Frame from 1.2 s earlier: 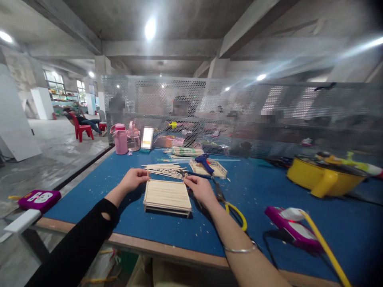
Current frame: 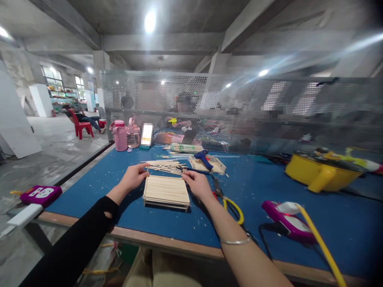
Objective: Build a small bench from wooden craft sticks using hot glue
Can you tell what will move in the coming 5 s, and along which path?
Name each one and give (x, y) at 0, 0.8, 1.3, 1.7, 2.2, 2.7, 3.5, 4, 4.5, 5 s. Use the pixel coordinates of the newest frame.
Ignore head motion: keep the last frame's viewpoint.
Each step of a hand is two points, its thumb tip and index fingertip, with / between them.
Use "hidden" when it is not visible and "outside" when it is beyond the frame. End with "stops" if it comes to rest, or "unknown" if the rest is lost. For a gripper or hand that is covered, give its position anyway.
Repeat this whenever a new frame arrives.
red and yellow scissors: (221, 197) (221, 197) (221, 197) (221, 197) (221, 197) (221, 197) (220, 195) (213, 198) stops
blue hot glue gun: (203, 158) (203, 158) (203, 158) (203, 158) (203, 158) (203, 158) (203, 158) (203, 158) (203, 157) (210, 152)
wooden lattice-edged panel: (209, 164) (209, 164) (209, 164) (209, 164) (209, 164) (209, 164) (209, 164) (209, 164) (209, 164) (199, 156)
short wooden stick: (183, 173) (183, 173) (182, 173) (183, 173) (217, 165) (168, 158) hidden hidden hidden hidden
left hand: (149, 173)/(151, 166) (149, 173)/(151, 166) (149, 173)/(151, 166) (149, 173)/(150, 165) (138, 162)/(140, 162) (167, 157)/(164, 166) (144, 158)/(143, 166) (147, 161)/(144, 171) (148, 163)/(150, 167) (157, 173)/(153, 181)
right hand: (183, 175)/(180, 176) (183, 175)/(181, 177) (183, 175)/(181, 177) (184, 173)/(183, 175) (213, 163)/(212, 165) (169, 160)/(168, 145) (226, 206)/(222, 198) (212, 200)/(213, 197) (200, 163)/(203, 162) (204, 156)/(207, 159)

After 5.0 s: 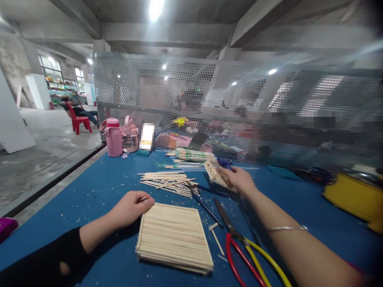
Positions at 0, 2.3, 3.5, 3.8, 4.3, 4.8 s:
blue hot glue gun: (226, 164) (232, 210) (209, 186) (162, 188) stops
wooden lattice-edged panel: (217, 175) (228, 183) stops
right hand: (218, 170)/(221, 174) (240, 219)/(238, 230) (213, 194)/(211, 204) (167, 192)/(170, 200) (165, 192)/(173, 203) (165, 192)/(170, 202)

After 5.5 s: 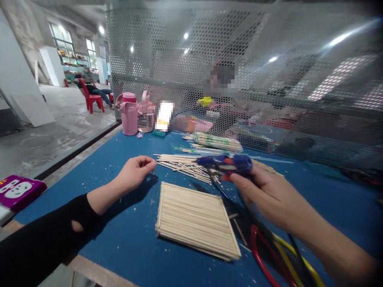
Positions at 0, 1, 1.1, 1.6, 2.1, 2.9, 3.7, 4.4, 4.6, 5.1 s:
blue hot glue gun: (229, 166) (258, 173) stops
short wooden stick: hidden hidden hidden (156, 161) (162, 169) (164, 176) stops
left hand: (158, 162)/(156, 168) (240, 193)/(231, 193) (238, 190)/(232, 186) (161, 157)/(156, 150) (169, 167)/(164, 161) (167, 173)/(168, 169) (166, 175)/(169, 172) stops
right hand: (231, 172)/(225, 172) (229, 196)/(229, 198) (231, 194)/(230, 187) (234, 188)/(224, 187) (228, 191)/(219, 188) stops

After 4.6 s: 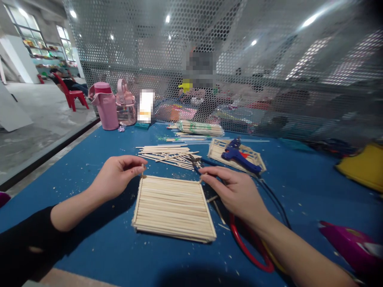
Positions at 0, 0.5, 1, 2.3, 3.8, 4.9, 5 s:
left hand: (145, 167)/(147, 164) (146, 167)/(148, 164) (146, 167)/(148, 164) (139, 167)/(148, 161) (132, 171)/(147, 167) (135, 178)/(142, 175) (136, 181)/(142, 178)
right hand: (204, 173)/(197, 172) (204, 173)/(197, 172) (205, 174)/(196, 172) (211, 179)/(204, 161) (180, 171)/(172, 163) (141, 166)/(137, 170) (141, 166)/(138, 169)

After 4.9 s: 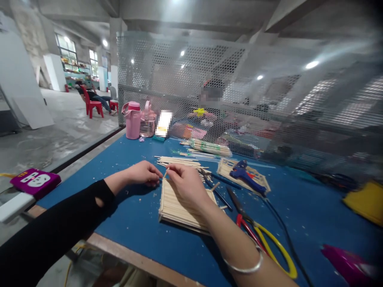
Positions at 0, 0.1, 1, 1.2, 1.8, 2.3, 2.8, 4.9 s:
right hand: (168, 170)/(163, 174) (168, 170)/(163, 173) (170, 170)/(165, 176) (170, 170)/(166, 176) (171, 170)/(166, 176) (170, 170)/(166, 176) (192, 157)/(196, 143) (271, 217)/(275, 200)

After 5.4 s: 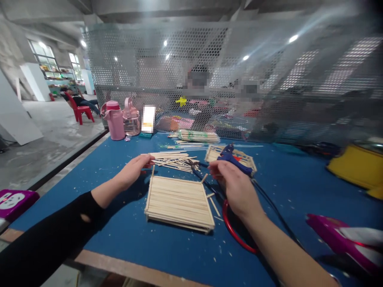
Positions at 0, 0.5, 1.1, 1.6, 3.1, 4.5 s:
left hand: (150, 153)/(155, 158) (159, 159)/(160, 162) (159, 163)/(159, 164) (157, 159)/(158, 163) (151, 179)/(153, 177) (149, 178)/(152, 177)
right hand: (217, 163)/(209, 165) (213, 163)/(210, 163) (221, 163)/(210, 166) (226, 163)/(214, 163) (152, 169)/(151, 175) (156, 156)/(158, 144)

